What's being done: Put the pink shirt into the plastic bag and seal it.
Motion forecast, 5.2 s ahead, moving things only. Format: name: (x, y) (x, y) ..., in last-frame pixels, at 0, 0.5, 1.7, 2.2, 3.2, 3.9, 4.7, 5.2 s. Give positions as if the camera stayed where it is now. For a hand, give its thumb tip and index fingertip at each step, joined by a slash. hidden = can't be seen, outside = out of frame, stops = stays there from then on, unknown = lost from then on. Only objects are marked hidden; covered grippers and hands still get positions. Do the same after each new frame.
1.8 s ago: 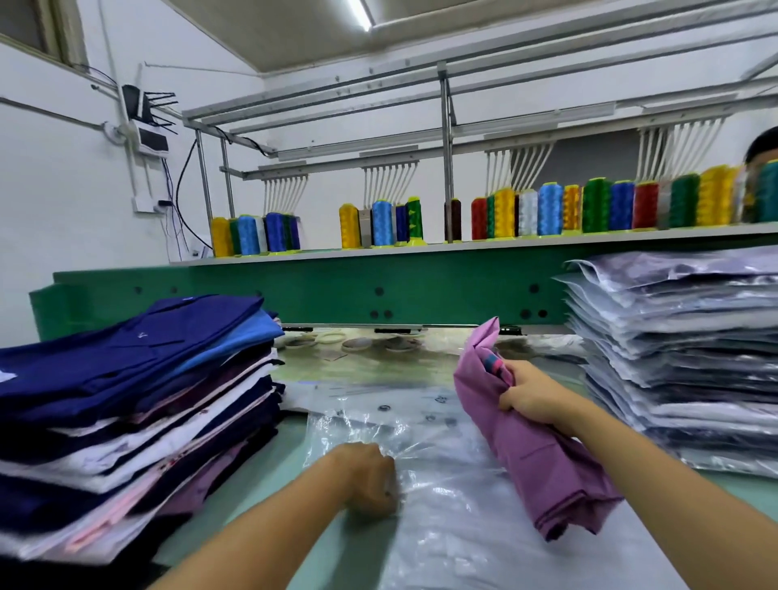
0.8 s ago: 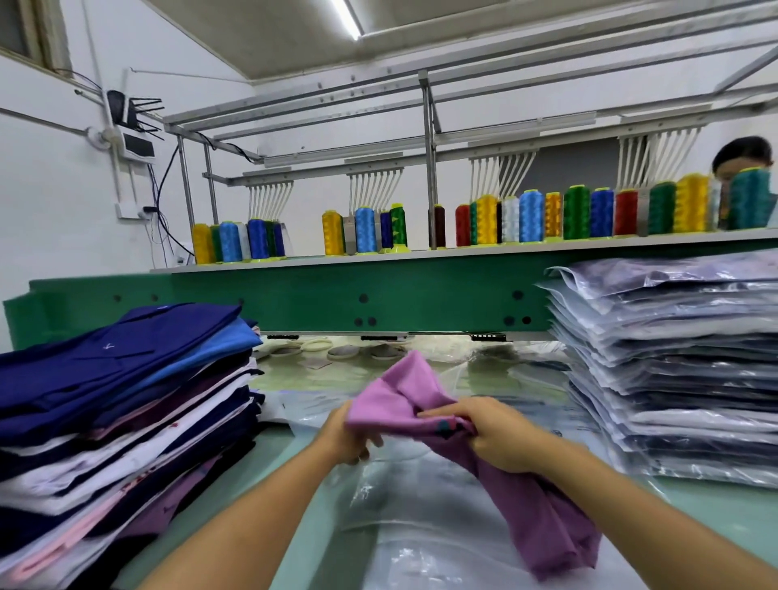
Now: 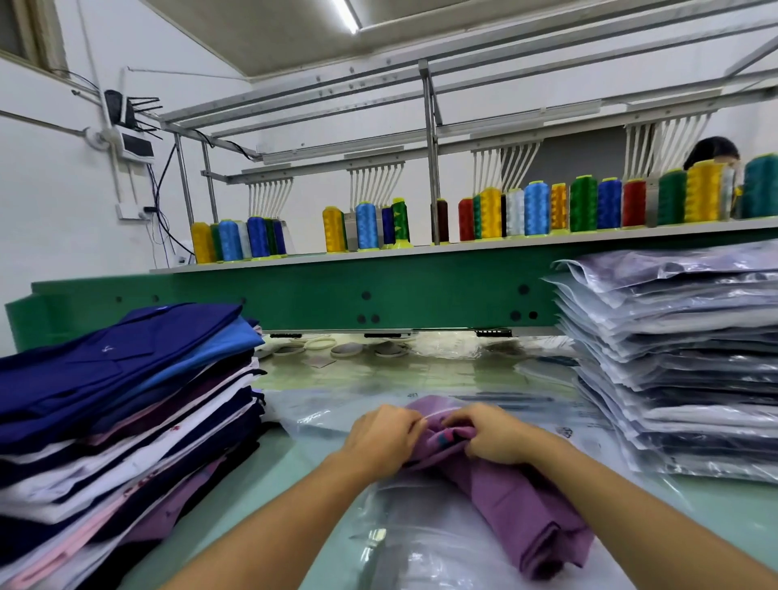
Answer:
pink shirt: (496, 477) (485, 487) (396, 443) (405, 460) (394, 469) (396, 468) (413, 468) (407, 471)
clear plastic zip bag: (346, 420) (389, 422) (396, 446) (401, 463) (392, 476) (392, 476) (411, 468) (405, 474)
left hand: (423, 419)/(415, 434) (447, 401)/(441, 415) (403, 509)/(399, 477) (358, 518)/(347, 513) (319, 529)/(304, 522) (308, 492)/(313, 503) (385, 407)/(376, 397) (360, 416)/(335, 398)
right hand: (473, 449)/(435, 433) (460, 448)/(452, 446) (428, 484)/(428, 454) (489, 499)/(466, 454) (484, 511)/(492, 517) (478, 463)/(471, 482) (393, 406)/(404, 389) (437, 400)/(440, 378)

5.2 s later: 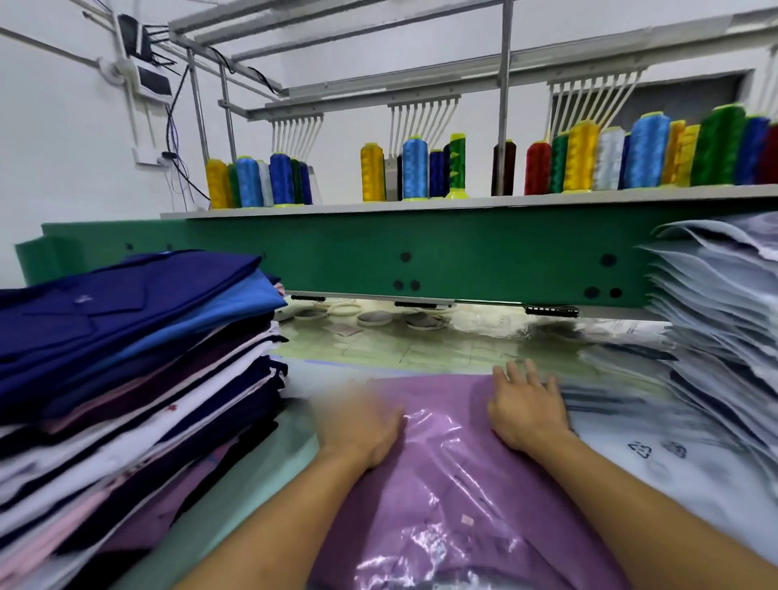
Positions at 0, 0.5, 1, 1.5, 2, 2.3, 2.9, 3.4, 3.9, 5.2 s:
pink shirt: (456, 474) (469, 449) (456, 479) (482, 485) (490, 510) (491, 496) (438, 468) (440, 467) (438, 463) (462, 365)
clear plastic zip bag: (453, 477) (466, 452) (453, 486) (475, 493) (480, 513) (482, 501) (433, 473) (435, 470) (430, 466) (455, 359)
left hand: (400, 403)/(369, 377) (404, 493)/(393, 456) (384, 509)/(339, 480) (356, 530)/(386, 503) (376, 521)/(374, 507) (368, 497)/(360, 501) (301, 459)/(292, 453) (284, 459)/(272, 447) (270, 464)/(262, 463) (433, 329)/(443, 293)
right hand: (497, 390)/(498, 362) (412, 496)/(414, 455) (492, 526)/(509, 469) (433, 577)/(415, 555) (370, 573)/(379, 556) (395, 538)/(405, 544) (504, 499)/(510, 504) (551, 486)/(562, 500) (567, 489)/(583, 510) (568, 412)/(564, 419)

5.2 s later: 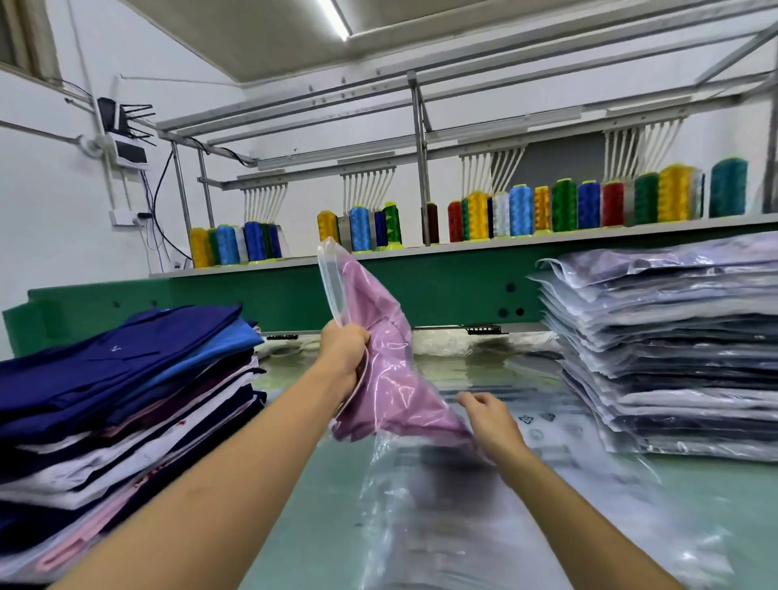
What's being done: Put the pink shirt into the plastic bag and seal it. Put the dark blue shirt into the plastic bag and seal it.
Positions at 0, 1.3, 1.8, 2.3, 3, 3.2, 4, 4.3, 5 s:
pink shirt: (387, 371) (586, 239) (665, 252) (680, 250) (669, 250) (677, 253) stops
clear plastic zip bag: (382, 367) (581, 243) (662, 255) (677, 252) (669, 252) (675, 254) stops
left hand: (363, 348)/(369, 324) (493, 234)/(496, 230) (553, 241)/(553, 239) (557, 244)/(549, 244) (553, 252)/(549, 257) (539, 236)/(534, 243) (425, 327)/(420, 320) (444, 423)/(439, 411) (443, 478)/(418, 449)
right hand: (459, 396)/(461, 403) (698, 213)/(701, 206) (771, 232)/(776, 232) outside (760, 224)/(765, 226) (713, 214)/(713, 215) (436, 324)/(455, 316) (438, 410)/(451, 402) (499, 464)/(509, 455)

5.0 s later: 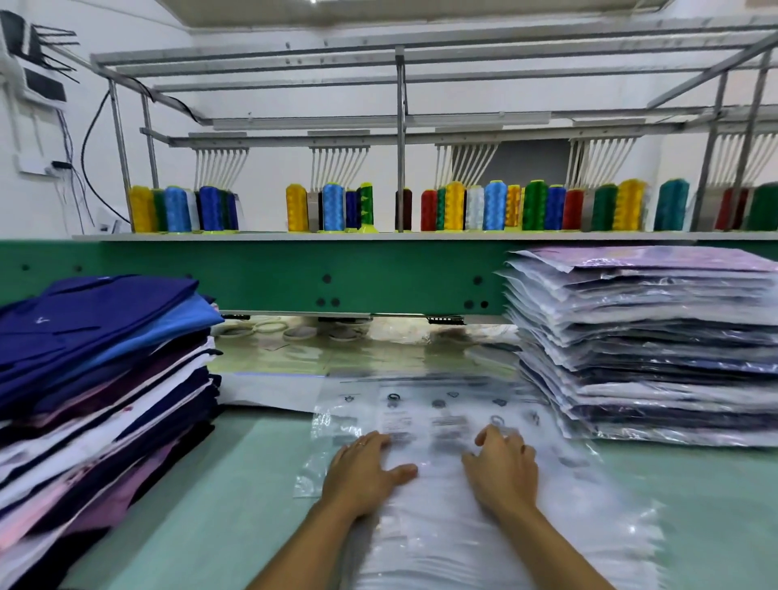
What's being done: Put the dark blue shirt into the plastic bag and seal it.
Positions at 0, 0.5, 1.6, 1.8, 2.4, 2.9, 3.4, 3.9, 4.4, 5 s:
clear plastic zip bag: (419, 444) (420, 441) (390, 441) (398, 439) (421, 438) (429, 437) (419, 439) (410, 442) (413, 442) (396, 442)
left hand: (417, 465)/(389, 435) (392, 461)/(380, 449) (446, 456)/(443, 448) (426, 445)/(418, 444) (311, 449)/(329, 432) (361, 438)/(356, 421) (376, 434)/(362, 443) (335, 438)/(369, 415) (321, 444)/(344, 418) (398, 482)/(374, 480)
right hand: (470, 450)/(479, 441) (477, 449)/(478, 440) (438, 442)/(445, 436) (455, 432)/(460, 430) (510, 418)/(517, 422) (511, 421)/(518, 424) (458, 428)/(469, 427) (486, 452)/(450, 397) (491, 447)/(471, 441) (443, 458)/(456, 473)

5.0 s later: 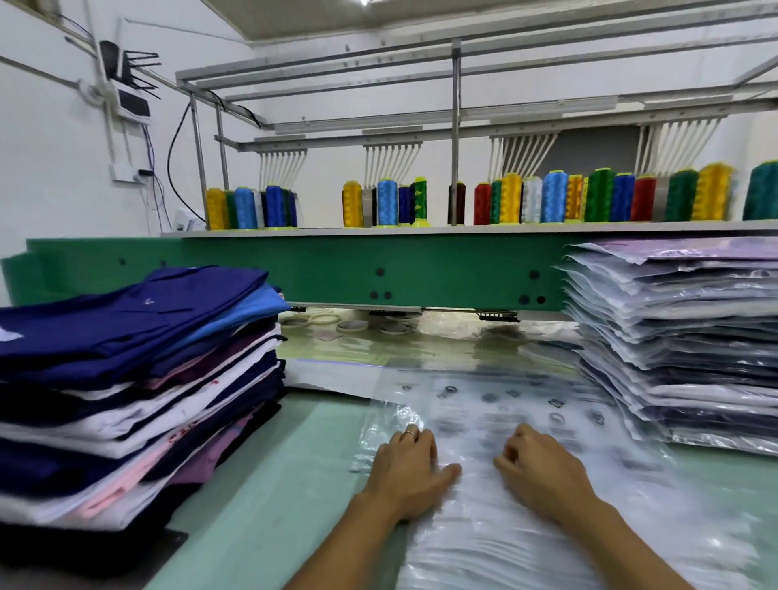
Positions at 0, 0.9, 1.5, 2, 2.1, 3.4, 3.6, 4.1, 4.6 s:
dark blue shirt: (122, 319) (118, 310) (159, 289) (157, 325) (158, 325) (316, 301) (402, 320) (528, 380) (555, 388)
clear plastic zip bag: (456, 428) (435, 416) (435, 416) (435, 416) (435, 416) (435, 416) (435, 416) (435, 416) (444, 427)
left hand: (457, 468)/(432, 464) (176, 332)/(161, 313) (205, 253)/(199, 252) (115, 301)/(60, 310) (118, 303)/(63, 311) (347, 264)/(339, 276) (411, 278)/(425, 298) (427, 409)/(436, 396) (429, 455)/(403, 449)
right hand: (501, 449)/(515, 465) (246, 325)/(230, 326) (211, 243)/(174, 268) (218, 324)/(223, 311) (221, 326)/(246, 304) (323, 253)/(318, 265) (390, 274)/(391, 283) (511, 350)/(505, 346) (527, 369)/(517, 362)

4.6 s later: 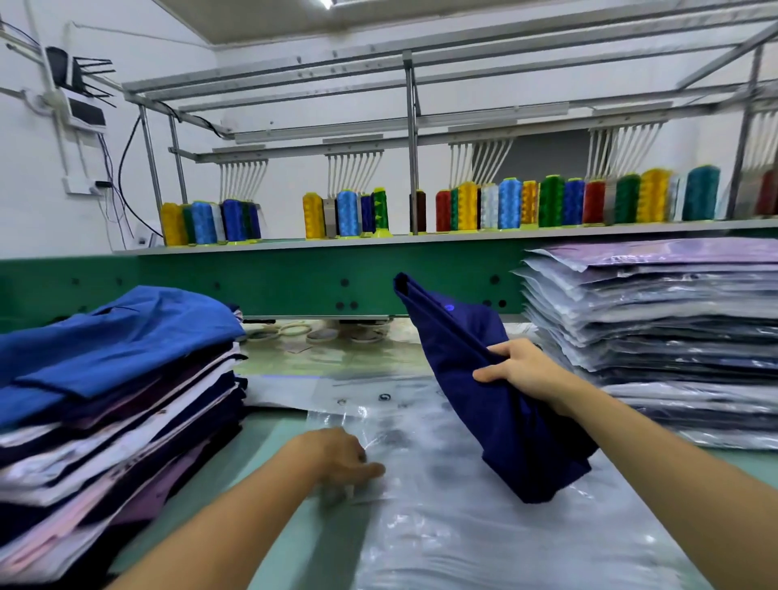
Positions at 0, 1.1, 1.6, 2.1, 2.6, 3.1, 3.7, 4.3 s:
dark blue shirt: (501, 399) (480, 401) (489, 408) (491, 432) (493, 421) (475, 406) (452, 402) (437, 413)
clear plastic zip bag: (401, 440) (408, 446) (397, 423) (358, 401) (394, 351) (445, 327) (435, 359) (434, 408)
left hand: (386, 471)/(362, 466) (396, 438)/(381, 433) (372, 374)/(384, 375) (411, 368)/(406, 379) (484, 334)/(493, 336) (412, 387)/(419, 329) (391, 439)/(391, 406) (388, 482)/(371, 432)
right hand: (477, 380)/(468, 373) (478, 399)/(463, 394) (503, 422)/(486, 415) (490, 431)/(475, 421) (463, 386)/(458, 374) (453, 368)/(458, 374) (443, 365)/(452, 367) (413, 428)/(425, 398)

